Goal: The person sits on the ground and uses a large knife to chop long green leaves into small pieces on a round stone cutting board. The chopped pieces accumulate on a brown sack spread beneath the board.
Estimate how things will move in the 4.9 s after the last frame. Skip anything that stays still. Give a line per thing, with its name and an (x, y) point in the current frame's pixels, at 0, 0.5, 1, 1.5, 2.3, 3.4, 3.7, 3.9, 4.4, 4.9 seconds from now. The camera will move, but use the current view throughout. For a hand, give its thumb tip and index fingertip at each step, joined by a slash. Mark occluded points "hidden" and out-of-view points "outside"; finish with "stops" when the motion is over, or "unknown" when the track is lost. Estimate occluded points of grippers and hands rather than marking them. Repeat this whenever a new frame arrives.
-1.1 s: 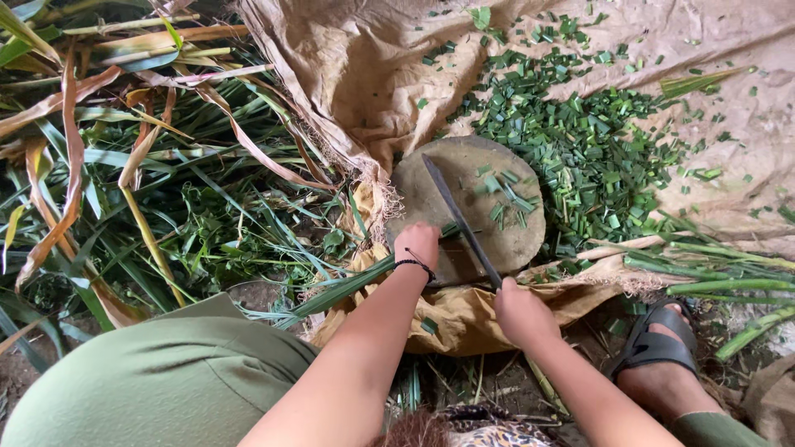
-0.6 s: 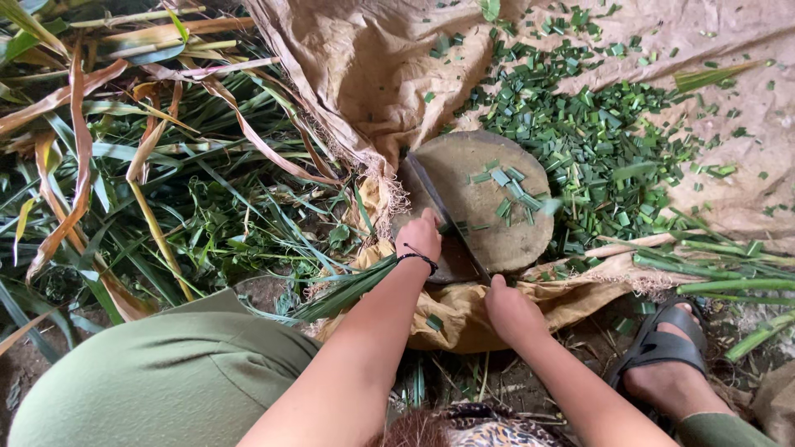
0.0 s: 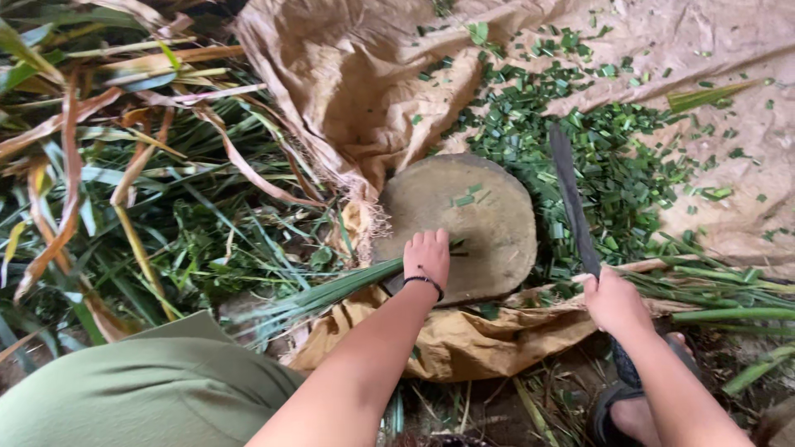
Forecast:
large dark knife: (581, 232) (508, 229) (491, 232) (484, 239) (463, 231) (439, 231) (422, 258) (448, 252) (598, 254) (522, 227)
bunch of long green leaves: (360, 278) (410, 254) (393, 260) (398, 260) (396, 267) (382, 280) (375, 282) (373, 286) (380, 295) (442, 258)
left hand: (439, 249)/(439, 242) (480, 238)/(462, 207) (431, 265)/(421, 253) (425, 262)/(424, 257) (419, 260)/(423, 261) (412, 270)/(411, 265) (401, 276)/(409, 267) (396, 277)/(406, 267) (413, 284)/(413, 276) (479, 233)/(482, 216)
right hand: (589, 277)/(597, 283) (540, 292)/(551, 298) (530, 294)/(540, 295) (523, 306)/(530, 305) (494, 307)/(502, 310) (466, 306)/(477, 310) (459, 319)/(469, 322) (487, 313)/(494, 320) (597, 287)/(601, 295) (542, 288)/(551, 295)

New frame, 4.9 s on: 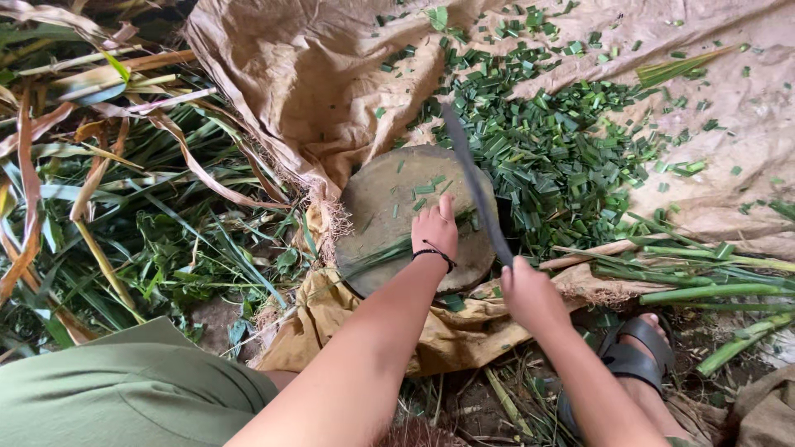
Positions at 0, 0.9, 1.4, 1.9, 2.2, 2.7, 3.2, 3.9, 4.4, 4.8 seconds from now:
large dark knife: (484, 209) (457, 225) (448, 217) (443, 232) (446, 216) (435, 224) (419, 239) (394, 225) (390, 255) (419, 246)
bunch of long green leaves: (410, 245) (412, 242) (407, 244) (399, 246) (393, 248) (395, 250) (389, 251) (380, 247) (357, 267) (381, 258)
left hand: (446, 217)/(448, 199) (405, 257)/(410, 240) (410, 249)/(414, 246) (400, 258)/(390, 241) (388, 260)/(383, 246) (387, 256)/(386, 253) (386, 264)/(387, 258) (380, 254)/(359, 247) (379, 264)/(345, 254) (375, 262)/(370, 266)
right hand: (506, 269)/(517, 276) (496, 290)/(506, 290) (478, 297)/(492, 296) (479, 299)/(489, 292) (479, 288)/(491, 291) (464, 296)/(479, 297) (456, 303)/(468, 305) (425, 299)/(440, 297) (423, 306)/(435, 305) (465, 300)/(479, 298)

